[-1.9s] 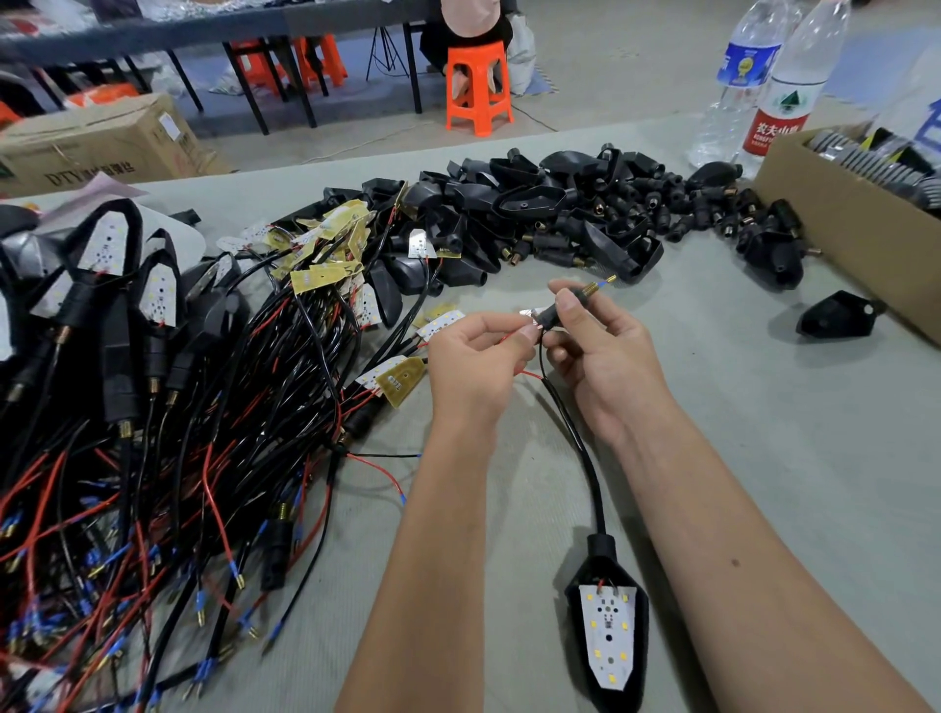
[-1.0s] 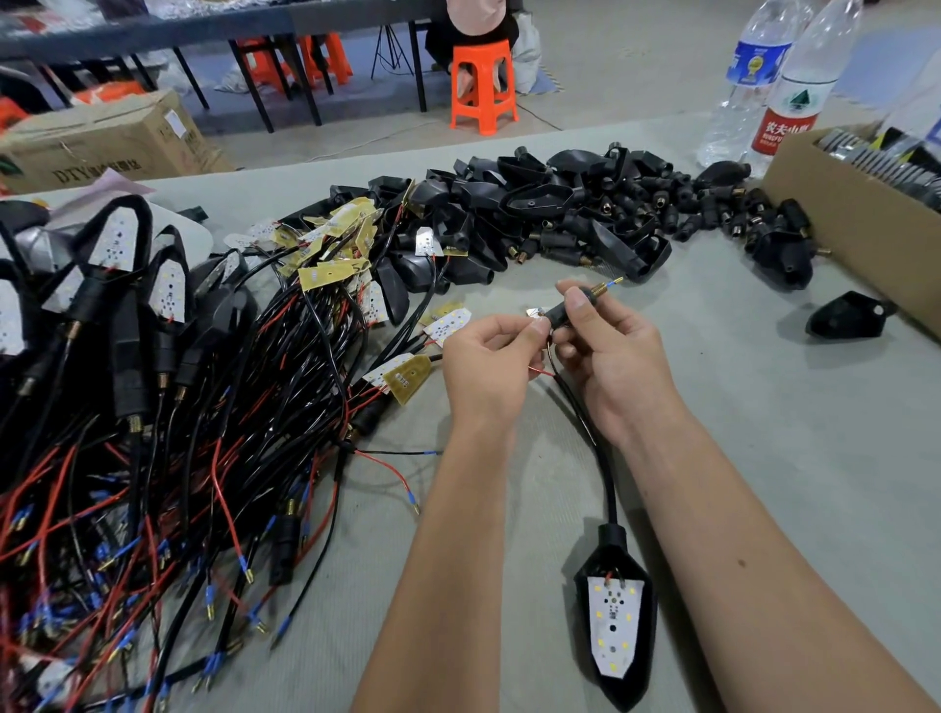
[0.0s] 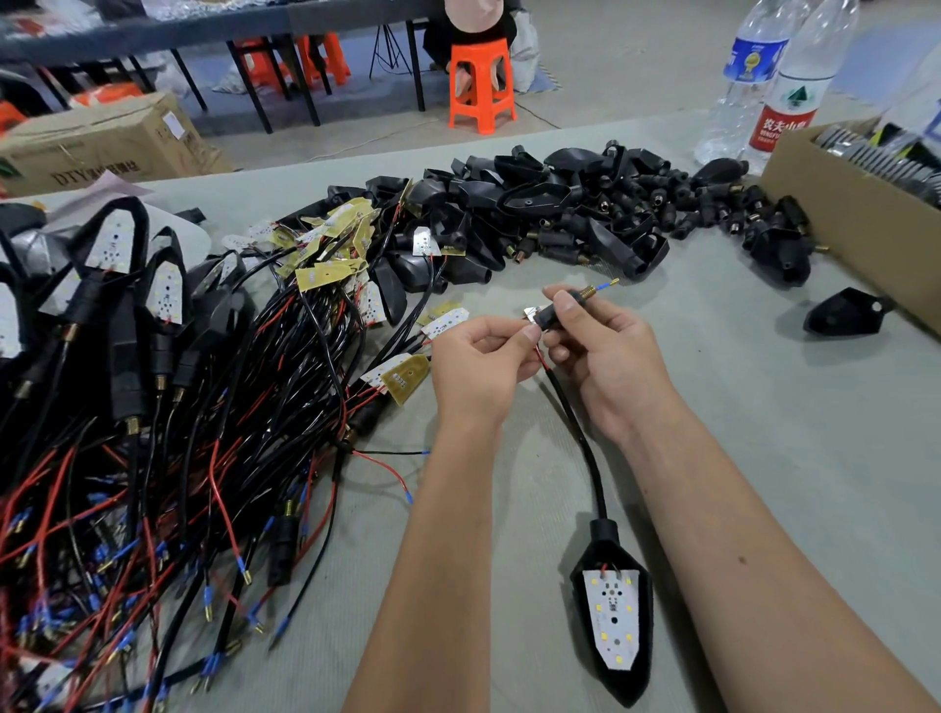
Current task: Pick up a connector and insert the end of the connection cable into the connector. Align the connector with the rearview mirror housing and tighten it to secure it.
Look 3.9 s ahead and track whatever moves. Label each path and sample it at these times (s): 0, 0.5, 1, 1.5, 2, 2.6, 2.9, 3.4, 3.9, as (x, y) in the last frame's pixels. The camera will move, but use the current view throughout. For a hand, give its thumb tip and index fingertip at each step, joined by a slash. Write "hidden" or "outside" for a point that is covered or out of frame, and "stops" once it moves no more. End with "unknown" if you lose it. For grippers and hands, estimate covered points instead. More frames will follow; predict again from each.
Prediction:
black mirror housing with white LED board and cable: (612, 615) (614, 616) (617, 618) (520, 597) (488, 566) (491, 568) (500, 539) (517, 512) (489, 478)
black connector with brass thread: (553, 313) (547, 314) (570, 310) (586, 313) (572, 334) (580, 358) (577, 366) (569, 349) (563, 350)
left hand: (531, 335)/(534, 337) (534, 341)/(521, 334) (540, 354)/(544, 342) (544, 353)/(536, 345) (546, 362)/(545, 359) (561, 368)/(568, 376) (550, 370)/(565, 391) (550, 355)/(563, 375) (544, 351)/(560, 383)
right hand: (555, 303)/(544, 297) (555, 302)/(540, 306) (586, 298)/(566, 291) (627, 283)/(601, 281) (649, 285)/(617, 287) (668, 273)/(639, 281) (709, 281)/(679, 283) (608, 285)/(591, 297) (623, 277)/(606, 289)

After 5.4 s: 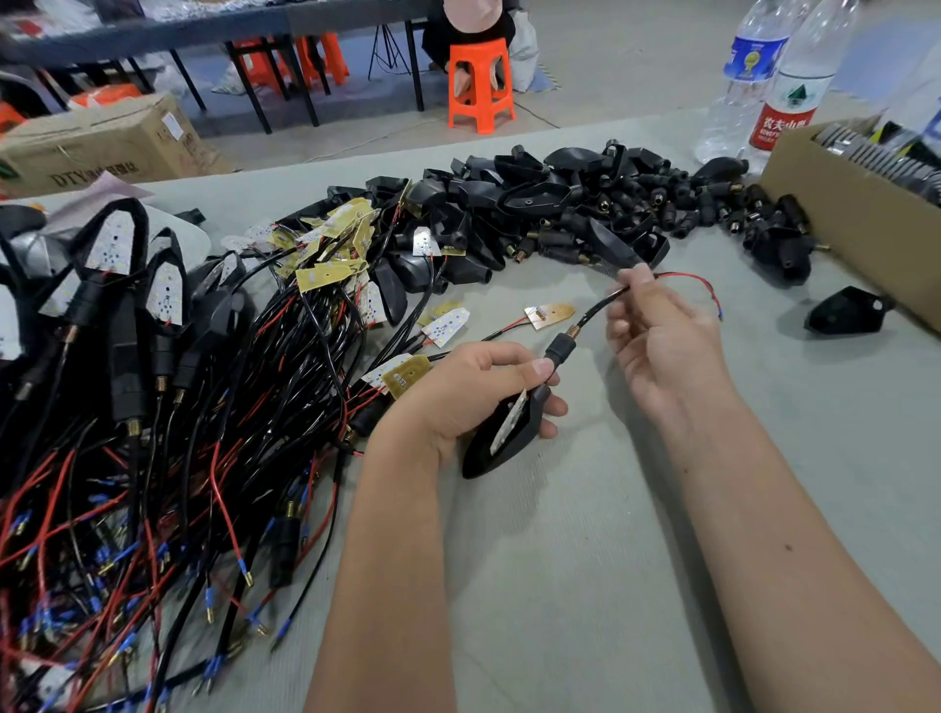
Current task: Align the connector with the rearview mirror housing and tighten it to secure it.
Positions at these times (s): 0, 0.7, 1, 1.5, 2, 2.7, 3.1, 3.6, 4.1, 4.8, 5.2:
black mirror housing with white LED board and cable: (509, 426) (490, 370) (477, 356) (484, 361) (480, 365) (484, 328) (485, 316) (474, 314) (476, 317) (476, 323) (467, 328)
black connector with brass thread: (559, 350) (560, 312) (552, 314) (541, 320) (523, 336) (547, 314) (552, 308) (531, 302) (540, 308) (540, 312) (520, 331)
left hand: (547, 366)/(554, 387) (510, 344)/(517, 336) (500, 337)/(513, 327) (490, 337)/(497, 334) (480, 342)/(479, 343) (454, 313)/(461, 320) (465, 295)/(460, 305) (449, 307)/(446, 322) (468, 316)/(449, 308) (472, 323)/(449, 319) (454, 306)/(433, 318)
right hand: (626, 272)/(614, 288) (582, 294)/(575, 301) (575, 299)/(566, 298) (558, 306)/(548, 305) (541, 319)/(534, 326) (576, 297)/(573, 293) (585, 297)/(585, 297) (590, 291)/(590, 293) (584, 291)/(587, 299) (579, 297)/(574, 307) (529, 314)/(562, 338)

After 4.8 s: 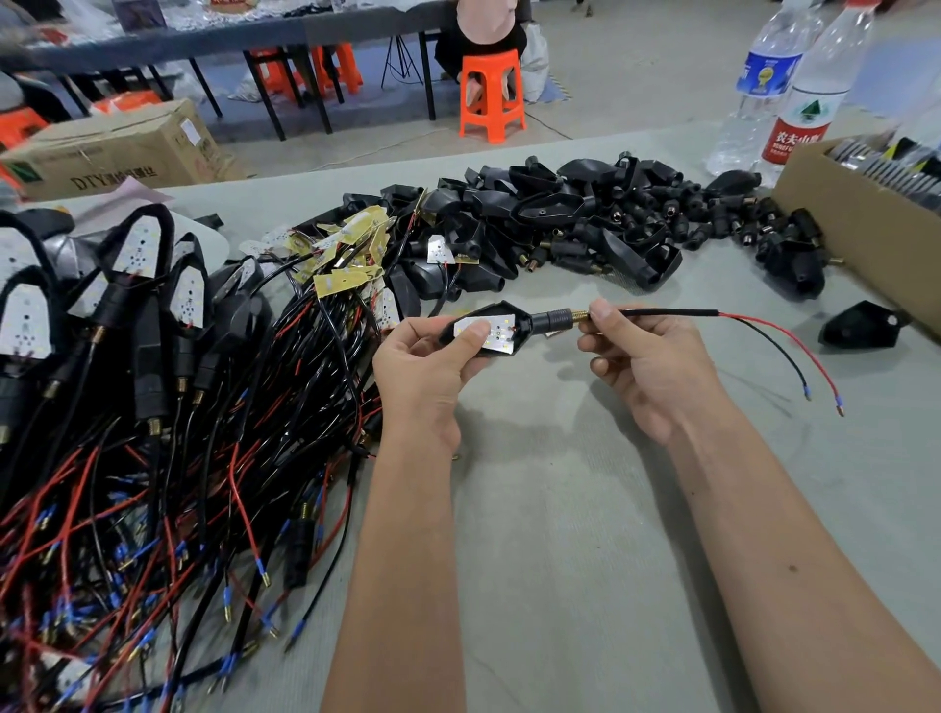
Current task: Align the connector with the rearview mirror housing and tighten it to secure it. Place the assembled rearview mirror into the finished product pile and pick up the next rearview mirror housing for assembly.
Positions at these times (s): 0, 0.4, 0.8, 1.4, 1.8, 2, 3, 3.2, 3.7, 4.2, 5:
black mirror housing with white LED board and cable: (488, 331) (479, 335) (481, 344) (480, 332) (478, 262) (400, 240) (131, 253) stops
black connector with brass thread: (553, 320) (533, 340) (542, 348) (539, 342) (502, 325) (409, 307) (101, 308) stops
cable with yellow-backed LED board: hidden hidden hidden hidden hidden hidden hidden hidden (479, 349) (653, 317) (767, 325)
left hand: (485, 330)/(463, 326) (467, 314)/(447, 325) (463, 320)/(445, 330) (464, 316)/(449, 317) (470, 283)/(479, 306) (378, 322)/(373, 325) (170, 349)/(171, 338) (301, 337)/(306, 320) (333, 324)/(321, 331) (531, 368)/(519, 354) (576, 295)/(606, 259)
right hand: (591, 307)/(587, 317) (542, 323)/(574, 347) (529, 360)/(529, 337) (524, 351)/(530, 333) (499, 308)/(491, 326) (386, 287)/(393, 303) (296, 299)/(327, 278) (334, 320)/(370, 320) (514, 268)/(501, 294) (707, 273)/(690, 284) (662, 316)/(658, 311)

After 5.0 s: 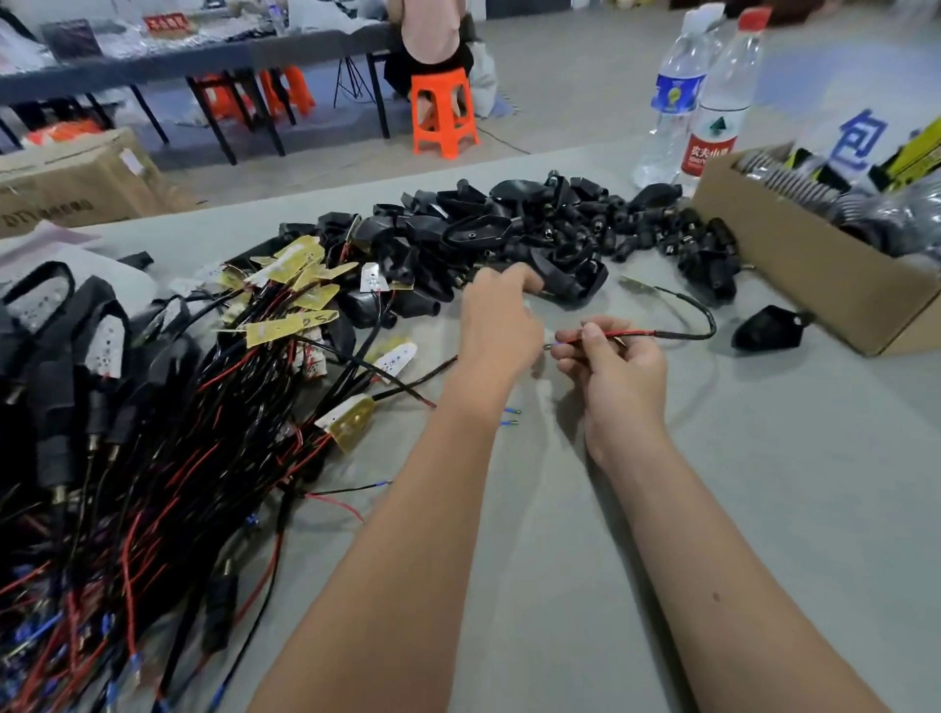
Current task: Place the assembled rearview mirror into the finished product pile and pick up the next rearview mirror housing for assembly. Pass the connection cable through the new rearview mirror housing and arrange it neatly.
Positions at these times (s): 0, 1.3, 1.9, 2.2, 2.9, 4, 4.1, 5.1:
cable with yellow-backed LED board: (685, 335) (590, 344) (589, 326) (586, 329) (546, 328) (498, 371) (493, 370) (455, 361)
black mirror housing shell: (547, 275) (471, 365) (492, 345) (499, 353) (547, 334) (447, 433) (445, 420) (456, 384)
left hand: (510, 315)/(537, 279) (481, 406)/(466, 360) (473, 391)/(471, 377) (459, 380)/(443, 377) (404, 378)/(406, 372) (452, 429)/(443, 403) (451, 417)/(446, 404) (465, 418)/(446, 371)
right hand: (591, 331)/(586, 327) (471, 378)/(481, 379) (509, 350)/(487, 371) (509, 333)/(536, 344) (583, 306)/(551, 317) (530, 342)/(539, 333) (530, 342)/(537, 335) (582, 315)/(574, 327)

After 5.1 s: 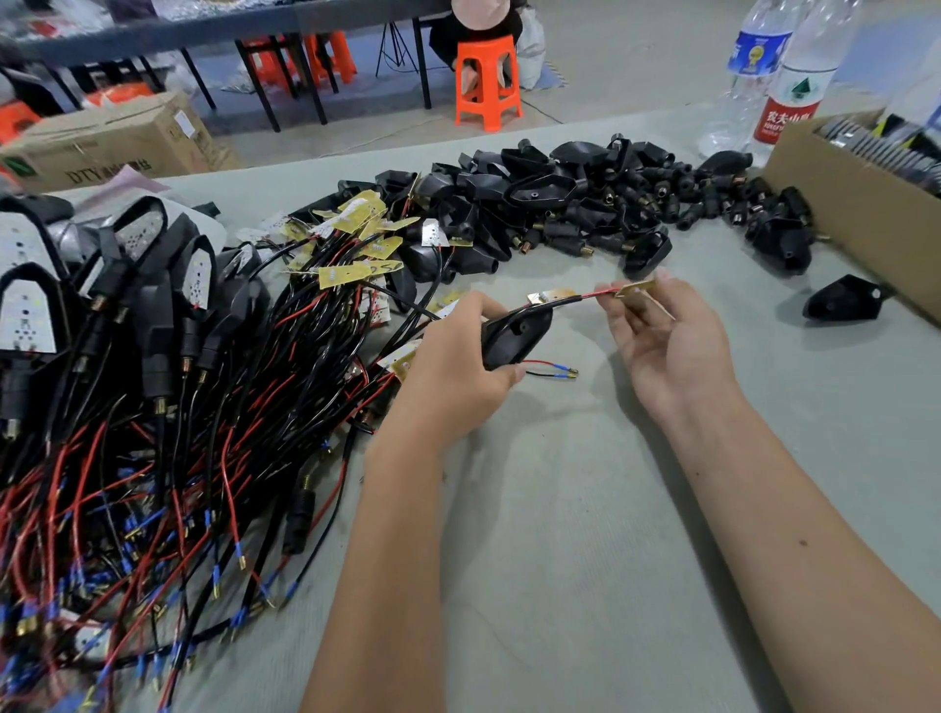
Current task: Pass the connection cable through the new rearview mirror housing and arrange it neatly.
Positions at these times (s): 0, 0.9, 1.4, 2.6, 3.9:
cable with yellow-backed LED board: (515, 313) (495, 341) (511, 341) (518, 347) (457, 367)
black mirror housing shell: (515, 335) (540, 325) (569, 336) (584, 322) (528, 387)
left hand: (522, 368)/(505, 322) (549, 357)/(524, 312) (555, 338)/(552, 318) (552, 353)/(540, 331) (441, 249)/(439, 273)
right hand: (647, 274)/(637, 285) (648, 285)/(643, 263) (588, 300)/(604, 289) (590, 307)/(592, 293) (520, 388)/(563, 387)

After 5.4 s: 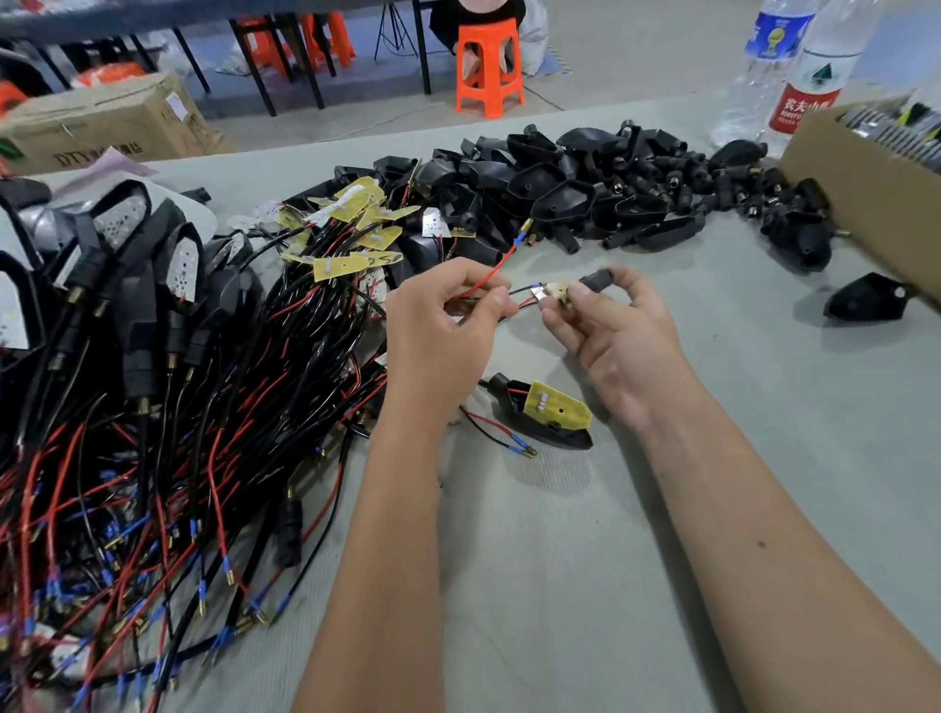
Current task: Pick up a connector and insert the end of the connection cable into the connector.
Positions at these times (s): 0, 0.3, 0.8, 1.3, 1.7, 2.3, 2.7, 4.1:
cable with yellow-backed LED board: (473, 379) (477, 380) (474, 377) (472, 376) (487, 375) (489, 386) (500, 369) (508, 389)
black mirror housing shell: (544, 413) (544, 413) (544, 413) (544, 413) (547, 417) (555, 428) (591, 479) (598, 546)
black connector with brass thread: (590, 284) (578, 275) (563, 295) (565, 291) (549, 294) (559, 280) (551, 281) (559, 295)
left hand: (492, 292)/(504, 290) (485, 298)/(513, 289) (501, 292)/(503, 291) (503, 298)/(504, 299) (514, 305)/(519, 306) (499, 283)/(513, 281) (511, 286)/(512, 281) (482, 284)/(494, 265)
right hand: (568, 291)/(589, 274) (566, 300)/(576, 257) (569, 299)/(551, 286) (573, 296)/(549, 288) (554, 290)/(553, 290) (567, 275)/(558, 272) (558, 277)/(550, 270) (565, 275)/(554, 290)

